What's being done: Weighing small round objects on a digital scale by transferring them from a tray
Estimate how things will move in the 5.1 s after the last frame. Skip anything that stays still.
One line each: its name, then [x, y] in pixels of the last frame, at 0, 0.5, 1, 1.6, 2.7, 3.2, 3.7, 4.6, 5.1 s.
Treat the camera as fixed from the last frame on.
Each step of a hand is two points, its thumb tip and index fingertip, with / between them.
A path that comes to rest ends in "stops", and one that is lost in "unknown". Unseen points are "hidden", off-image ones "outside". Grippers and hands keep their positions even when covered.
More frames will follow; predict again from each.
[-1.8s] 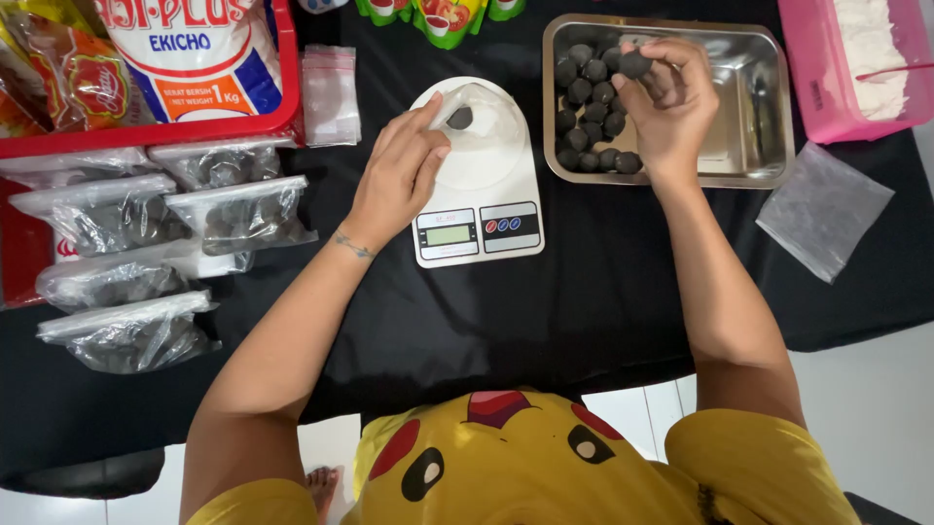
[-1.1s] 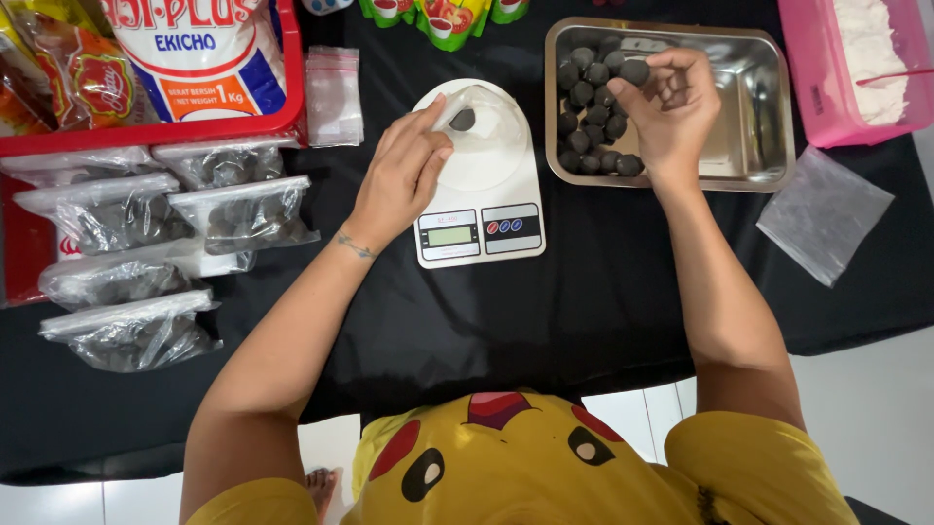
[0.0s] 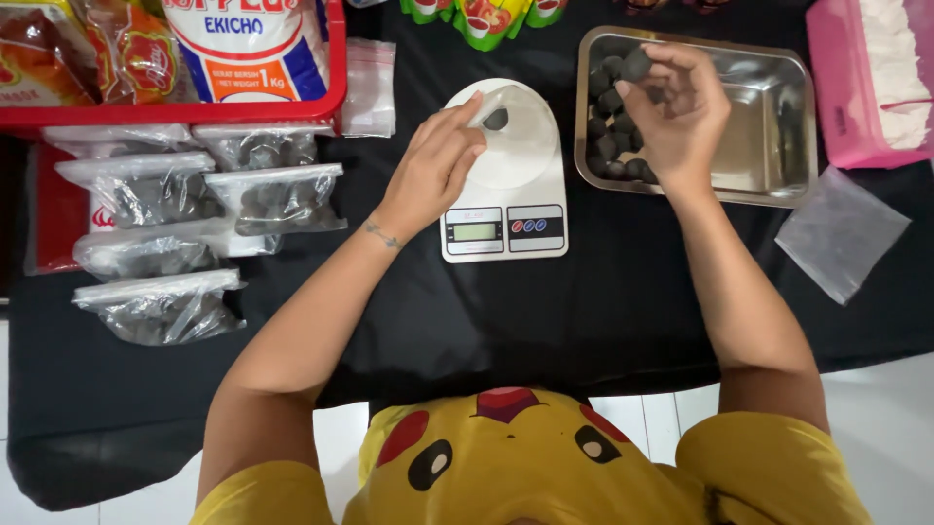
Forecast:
dark round ball: [635, 64] [560, 83] [492, 106] [489, 116] stops
clear plastic zip bag: [508, 125] [504, 124] [498, 123] [494, 116] [490, 113] [500, 121] stops
right hand: [622, 84]/[650, 54] [557, 100]/[570, 69] [498, 125]/[502, 99] [486, 123]/[486, 110] [492, 116]/[492, 107] [707, 479]/[724, 450] outside/[834, 507] [530, 152]/[517, 128] [538, 138]/[534, 127]

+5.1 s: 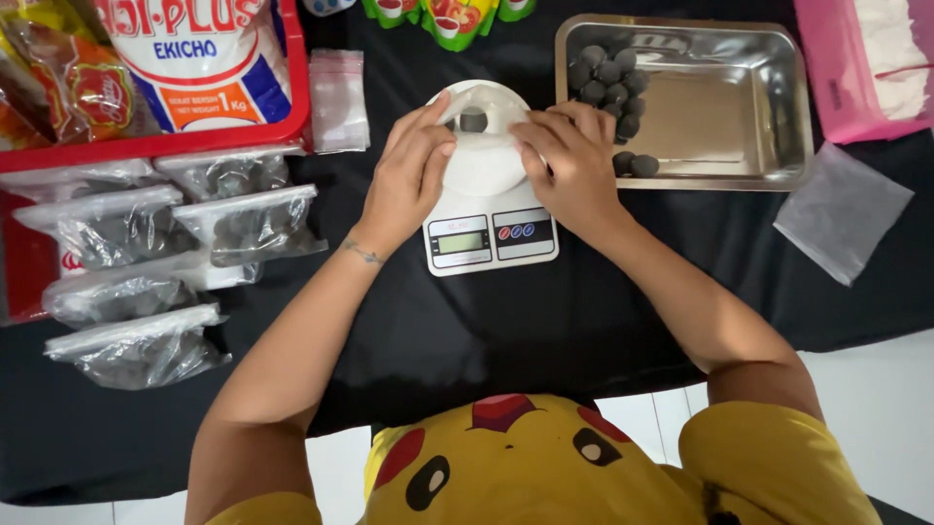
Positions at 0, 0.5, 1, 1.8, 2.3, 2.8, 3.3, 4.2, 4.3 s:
dark round ball: hidden [638, 82] [638, 82] [666, 94] [692, 49] stops
right hand: [522, 139]/[516, 127] [668, 84]/[641, 41] [670, 102]/[645, 65] [656, 111]/[665, 78] [671, 67]/[701, 28] stops

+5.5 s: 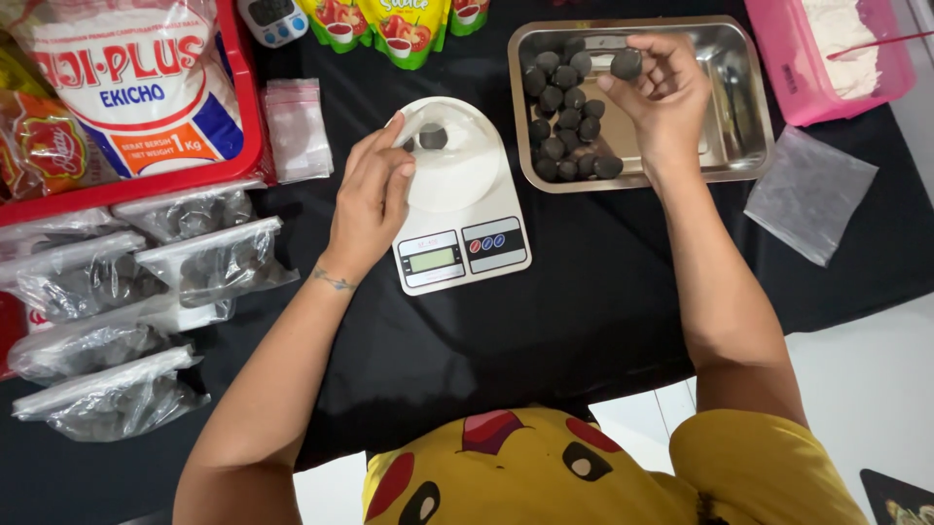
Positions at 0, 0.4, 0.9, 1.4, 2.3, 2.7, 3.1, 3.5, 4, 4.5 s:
dark round ball: [626, 64] [622, 57] [615, 64] [612, 64] [626, 61] [610, 64] [585, 78] [582, 85] [585, 82] [588, 76]
right hand: [598, 78]/[632, 45] [600, 78]/[634, 31] [600, 84]/[624, 38] [602, 84]/[616, 45] [605, 77]/[638, 47] [590, 84]/[616, 39] [567, 100]/[596, 67] [561, 105]/[598, 71] [567, 97]/[590, 68] [570, 96]/[598, 52]

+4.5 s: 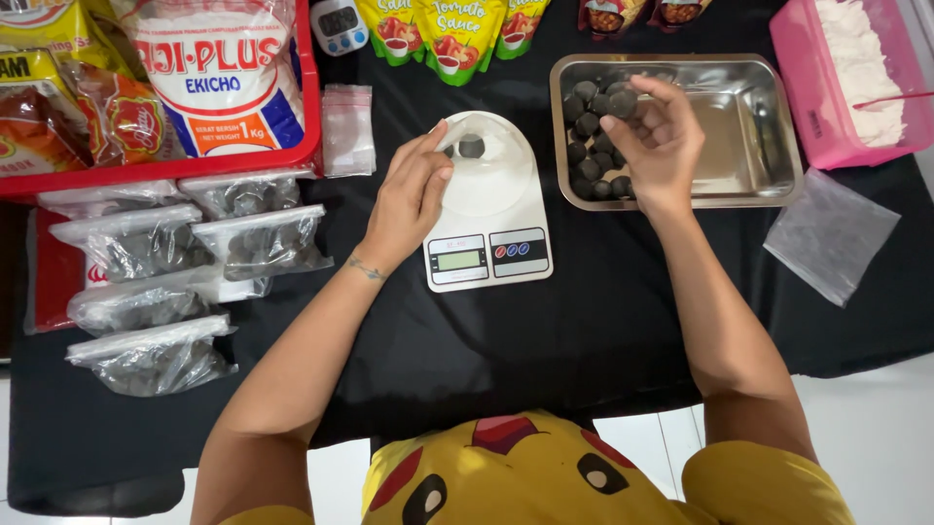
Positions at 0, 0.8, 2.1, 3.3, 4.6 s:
dark round ball: [622, 104] [622, 104] [621, 102] [589, 95] [519, 119]
right hand: [603, 122]/[634, 82] [607, 118]/[637, 85] [611, 118]/[631, 97] [579, 115]/[597, 81] [501, 131]/[523, 106]

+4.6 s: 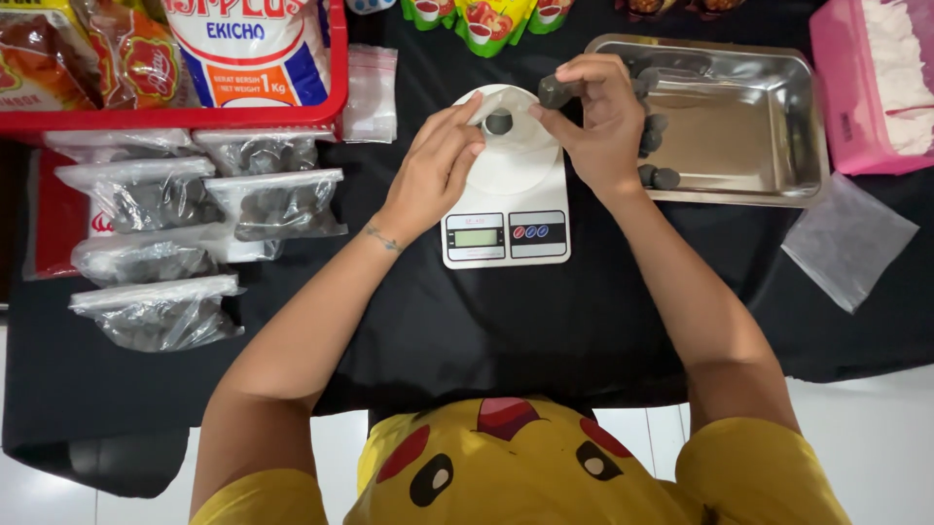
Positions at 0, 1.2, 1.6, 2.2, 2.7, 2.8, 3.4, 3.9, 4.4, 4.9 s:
dark round ball: [555, 92] [557, 71] [549, 77] [525, 100] [500, 124] [497, 122] [495, 122] [497, 116] stops
right hand: [533, 104]/[561, 78] [554, 87]/[564, 52] [543, 95]/[557, 56] [526, 108]/[531, 87] [505, 128]/[507, 114] [502, 126]/[504, 113] [490, 132]/[493, 116] [490, 125]/[496, 102] [490, 124]/[498, 99] [489, 121]/[501, 106]

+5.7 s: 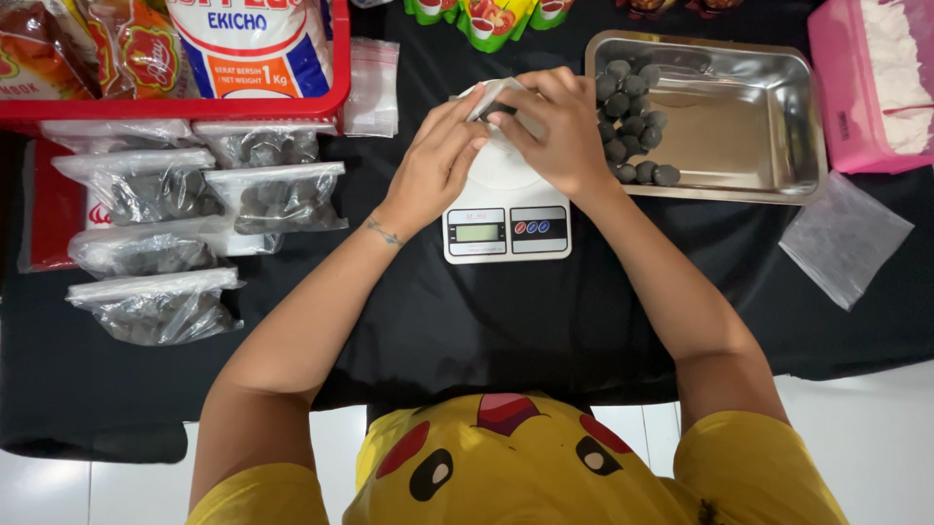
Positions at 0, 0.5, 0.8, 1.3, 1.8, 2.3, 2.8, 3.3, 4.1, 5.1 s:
dark round ball: [504, 109] [512, 112] [513, 113] [511, 113] [516, 111] [520, 108] [518, 109] [520, 113] [524, 120] [524, 120]
right hand: [492, 117]/[499, 102] [519, 116]/[498, 108] [530, 111]/[502, 111] [524, 111]/[505, 97] [520, 105]/[512, 99] [506, 109]/[515, 97] [502, 117]/[523, 95] [520, 96]/[523, 96] [545, 88]/[525, 87] [666, 35]/[656, 22]

